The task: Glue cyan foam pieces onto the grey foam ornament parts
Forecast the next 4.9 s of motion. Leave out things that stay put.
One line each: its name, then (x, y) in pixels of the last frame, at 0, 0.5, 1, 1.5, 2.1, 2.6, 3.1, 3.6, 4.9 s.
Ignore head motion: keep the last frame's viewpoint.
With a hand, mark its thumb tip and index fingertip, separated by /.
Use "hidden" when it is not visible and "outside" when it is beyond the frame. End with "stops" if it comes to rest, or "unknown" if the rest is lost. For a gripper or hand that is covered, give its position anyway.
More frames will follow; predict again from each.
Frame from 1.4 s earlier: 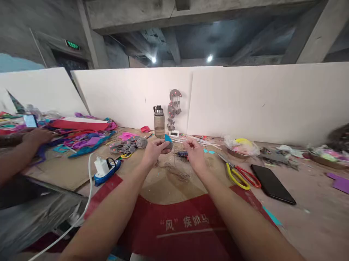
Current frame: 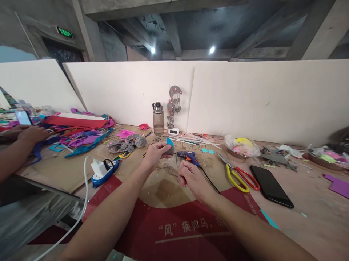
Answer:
grey foam crescent with cyan tip: (170, 148) (175, 152) (179, 154) (178, 154) (176, 152) (171, 148) (172, 150) (164, 144) (163, 143)
blue hot glue gun: (189, 156) (189, 156) (189, 156) (189, 156) (189, 156) (187, 156) (190, 155) (194, 145) (185, 148)
thin grey string: (173, 170) (176, 170) (180, 174) (179, 174) (178, 173) (176, 173) (178, 172) (175, 167) (174, 167)
left hand: (172, 146)/(171, 148) (179, 150)/(179, 153) (181, 153)/(181, 153) (177, 150)/(175, 153) (179, 150)/(177, 152) (174, 146)/(172, 149) (175, 148)/(174, 150) (167, 142)/(166, 144) (166, 141)/(164, 144)
right hand: (178, 168)/(183, 175) (180, 156)/(183, 151) (187, 153)/(185, 154) (185, 154)/(183, 155) (186, 155)/(185, 159) (193, 153)/(191, 158) (194, 162)/(195, 161) (189, 153)/(191, 149) (183, 158)/(183, 155)

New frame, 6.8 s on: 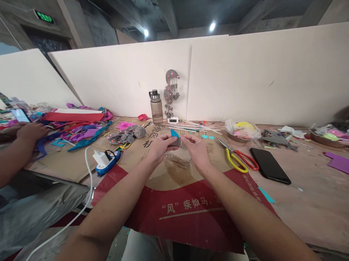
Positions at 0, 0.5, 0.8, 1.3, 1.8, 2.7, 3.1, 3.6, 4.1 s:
grey foam crescent with cyan tip: (176, 139) (177, 139) (178, 139) (177, 139) (179, 138) (180, 138) (170, 134) stops
blue hot glue gun: (202, 144) (202, 144) (202, 144) (202, 144) (202, 144) (202, 144) (202, 144) (196, 146) (200, 129)
left hand: (178, 138)/(177, 139) (179, 139)/(176, 138) (179, 140)/(176, 139) (179, 138)/(173, 138) (185, 145)/(177, 140) (182, 139)/(179, 140) (168, 130)/(169, 133) (166, 129)/(165, 132) (168, 131)/(165, 134)
right hand: (182, 137)/(180, 139) (182, 137)/(181, 140) (183, 137)/(183, 140) (181, 139)/(183, 142) (182, 139)/(183, 141) (181, 139)/(183, 143) (190, 137)/(189, 141) (199, 151)/(198, 150) (197, 139)/(197, 137)

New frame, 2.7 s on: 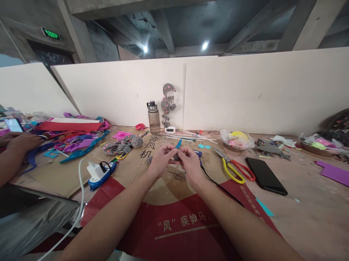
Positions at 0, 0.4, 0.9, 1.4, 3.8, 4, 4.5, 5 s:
grey foam crescent with cyan tip: (177, 149) (167, 145) (165, 144) (165, 145) (165, 145) (168, 146) (171, 148) (170, 149)
blue hot glue gun: (198, 154) (198, 154) (193, 156) (196, 140) (198, 152) (194, 152) (200, 157) (200, 157)
left hand: (179, 150)/(177, 151) (166, 141)/(166, 144) (164, 140)/(163, 143) (166, 142)/(163, 144) (165, 141)/(163, 145) (168, 142)/(165, 144) (171, 146)/(168, 147) (170, 145)/(168, 147)
right hand: (178, 150)/(180, 153) (187, 147)/(186, 152) (197, 161)/(196, 160) (194, 149)/(194, 147) (196, 156)/(203, 156) (194, 150)/(198, 150) (175, 151)/(175, 153) (175, 154)/(174, 154)

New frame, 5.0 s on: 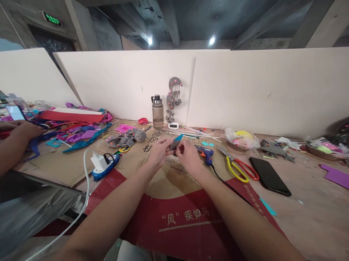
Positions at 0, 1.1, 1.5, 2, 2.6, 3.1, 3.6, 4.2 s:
grey foam crescent with cyan tip: (175, 144) (176, 144) (176, 144) (177, 145) (179, 145) (180, 145) (182, 147) (179, 144)
thin grey string: (176, 167) (176, 165) (177, 165) (178, 166) (187, 165) (188, 165) (186, 168) (180, 166)
left hand: (175, 140)/(172, 142) (176, 141)/(173, 143) (176, 140)/(173, 143) (176, 141)/(174, 143) (177, 141)/(175, 144) (177, 140)/(174, 144) (179, 142)/(175, 143) (180, 147)/(175, 139)
right hand: (180, 149)/(178, 149) (180, 148)/(184, 146) (181, 145)/(183, 144) (183, 143)/(182, 145) (184, 144)/(183, 147) (183, 143)/(184, 147) (185, 142)/(186, 145) (182, 142)/(180, 144)

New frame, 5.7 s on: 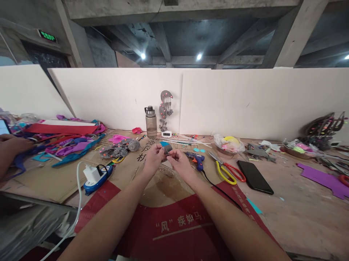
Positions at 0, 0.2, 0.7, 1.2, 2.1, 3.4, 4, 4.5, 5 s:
grey foam crescent with cyan tip: (167, 149) (159, 147) (137, 135) (136, 137) (167, 147) (170, 151) (156, 145) stops
blue hot glue gun: (197, 159) (197, 159) (197, 159) (197, 159) (197, 159) (197, 159) (197, 159) (192, 146) (175, 146)
thin grey string: (167, 169) (161, 171) (153, 160) (148, 175) (171, 178) (173, 178) (167, 174) stops
left hand: (167, 147)/(163, 149) (158, 141)/(154, 145) (132, 133)/(129, 138) (129, 134)/(127, 136) (167, 148)/(165, 148) (170, 149)/(166, 151) (155, 141)/(152, 144) (157, 142)/(154, 144) (158, 142)/(154, 146)

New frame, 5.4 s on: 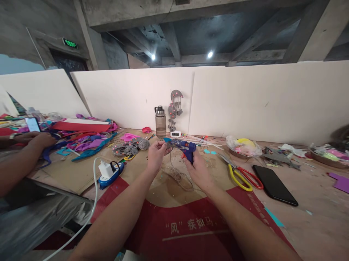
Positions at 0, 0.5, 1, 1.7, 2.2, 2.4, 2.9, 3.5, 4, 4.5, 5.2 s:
grey foam crescent with cyan tip: (167, 145) (167, 144) (168, 143) (171, 144) (179, 149) (180, 151) (181, 152) (181, 154) stops
blue hot glue gun: (186, 147) (186, 147) (189, 146) (197, 157) (207, 158) (207, 158) hidden hidden hidden hidden hidden
thin grey string: (177, 176) (177, 176) (177, 176) (178, 175) (182, 178) (182, 177) (183, 179) stops
left hand: (169, 143)/(166, 145) (168, 142)/(165, 145) (169, 143)/(166, 144) (171, 145)/(169, 146) (176, 151)/(176, 151) (179, 151)/(177, 152) (180, 152)/(178, 153) (181, 151)/(176, 153) (180, 150)/(175, 152) (180, 151)/(176, 153) (181, 152)/(177, 154)
right hand: (186, 157)/(184, 150) (186, 156)/(185, 147) (188, 156)/(187, 148) (200, 156)/(204, 156) (183, 152)/(183, 153) (186, 150)/(186, 151) (187, 150)/(186, 153) (186, 152)/(189, 151) (187, 153)/(186, 152) (188, 154)/(187, 154) (188, 155)/(188, 156)

